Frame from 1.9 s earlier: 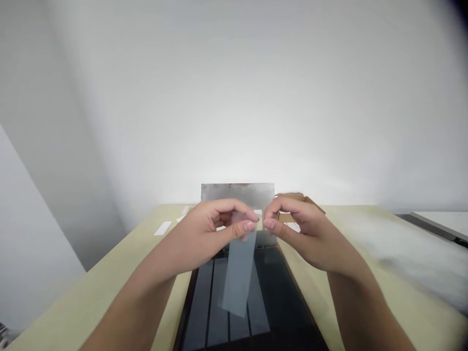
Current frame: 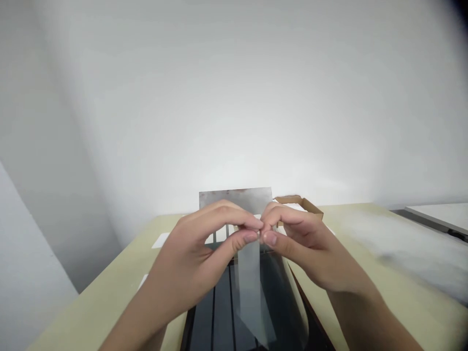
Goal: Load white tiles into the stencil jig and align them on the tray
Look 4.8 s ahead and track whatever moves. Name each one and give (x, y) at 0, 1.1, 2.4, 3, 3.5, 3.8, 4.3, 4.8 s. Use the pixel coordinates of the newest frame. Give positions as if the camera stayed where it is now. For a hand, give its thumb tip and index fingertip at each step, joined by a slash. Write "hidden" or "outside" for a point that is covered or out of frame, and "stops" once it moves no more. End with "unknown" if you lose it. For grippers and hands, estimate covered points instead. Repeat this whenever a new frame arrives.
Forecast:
clear plastic backing sheet: (282, 297) (289, 307) (299, 313) (304, 315) (301, 316) (307, 316) (398, 279) hidden
translucent film strip: (249, 288) (254, 302) (260, 307) (266, 308) (261, 309) (259, 316) (266, 273) (268, 258)
left hand: (247, 234)/(262, 231) (239, 241)/(266, 250) (249, 241)/(267, 247) (247, 242)/(281, 241) (246, 237)/(266, 248) (234, 233)/(256, 254) unknown
right hand: (263, 238)/(264, 248) (268, 250)/(268, 257) (272, 238)/(270, 254) (275, 232)/(270, 250) (273, 235)/(271, 252) (279, 222)/(276, 233) (346, 214)/(347, 216) (427, 223)/(427, 221)

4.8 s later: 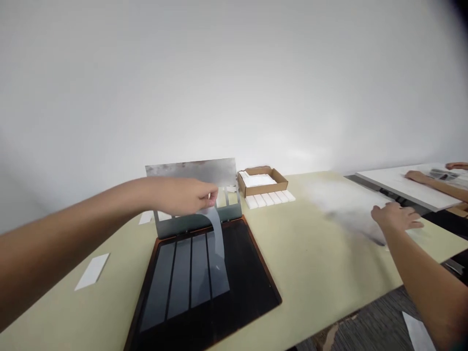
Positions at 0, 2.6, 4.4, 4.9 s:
translucent film strip: (217, 232) (232, 262) (231, 257) (231, 257)
left hand: (211, 207)/(203, 210) (92, 254)/(94, 249) unknown
right hand: (362, 187)/(363, 185) (238, 256)/(231, 239) (228, 228)/(225, 214) (197, 175)/(197, 172)

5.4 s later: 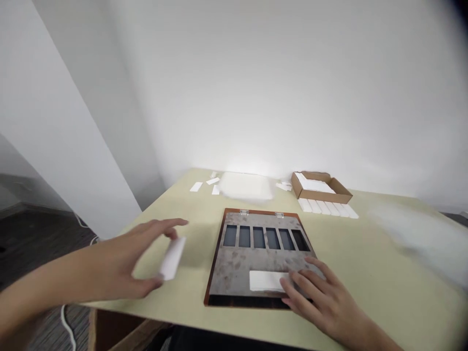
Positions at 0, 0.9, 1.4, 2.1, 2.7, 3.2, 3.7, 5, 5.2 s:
white rectangular tile: hidden (230, 235) (237, 234) (244, 238) stops
right hand: (293, 294)/(283, 285) (313, 284)/(304, 275) (318, 279)/(308, 274) (322, 277)/(312, 273) (323, 276)/(313, 275) (322, 277)/(312, 275) (321, 276)/(312, 273) (306, 176)/(310, 174) (305, 174)/(309, 171)

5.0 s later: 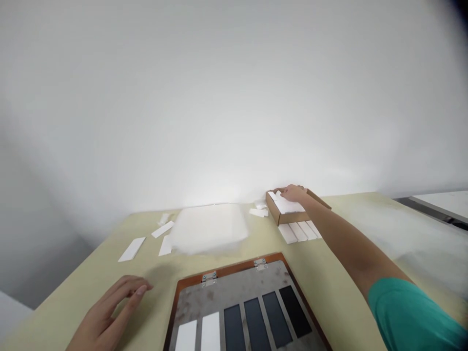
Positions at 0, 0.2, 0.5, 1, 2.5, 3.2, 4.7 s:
white rectangular tile: hidden hidden (277, 182) hidden (117, 337) stops
white rectangular tile: hidden hidden hidden hidden (154, 325) (100, 346) (100, 346)
white rectangular tile: hidden hidden hidden hidden hidden (127, 333) (237, 342)
left hand: (141, 296)/(151, 286) (143, 296)/(151, 291) (140, 297)/(147, 290) (68, 283)/(63, 264) unknown
right hand: (283, 196)/(286, 192) (281, 194)/(285, 189) (270, 184)/(273, 180) unknown

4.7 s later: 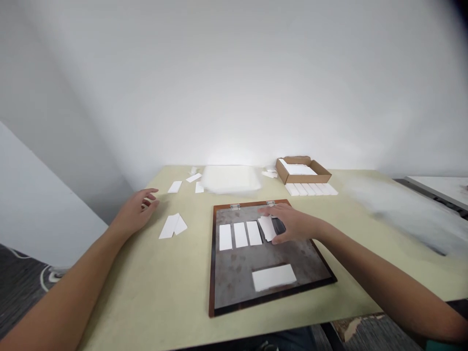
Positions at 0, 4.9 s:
right hand: (274, 244)/(258, 212) (270, 239)/(265, 234)

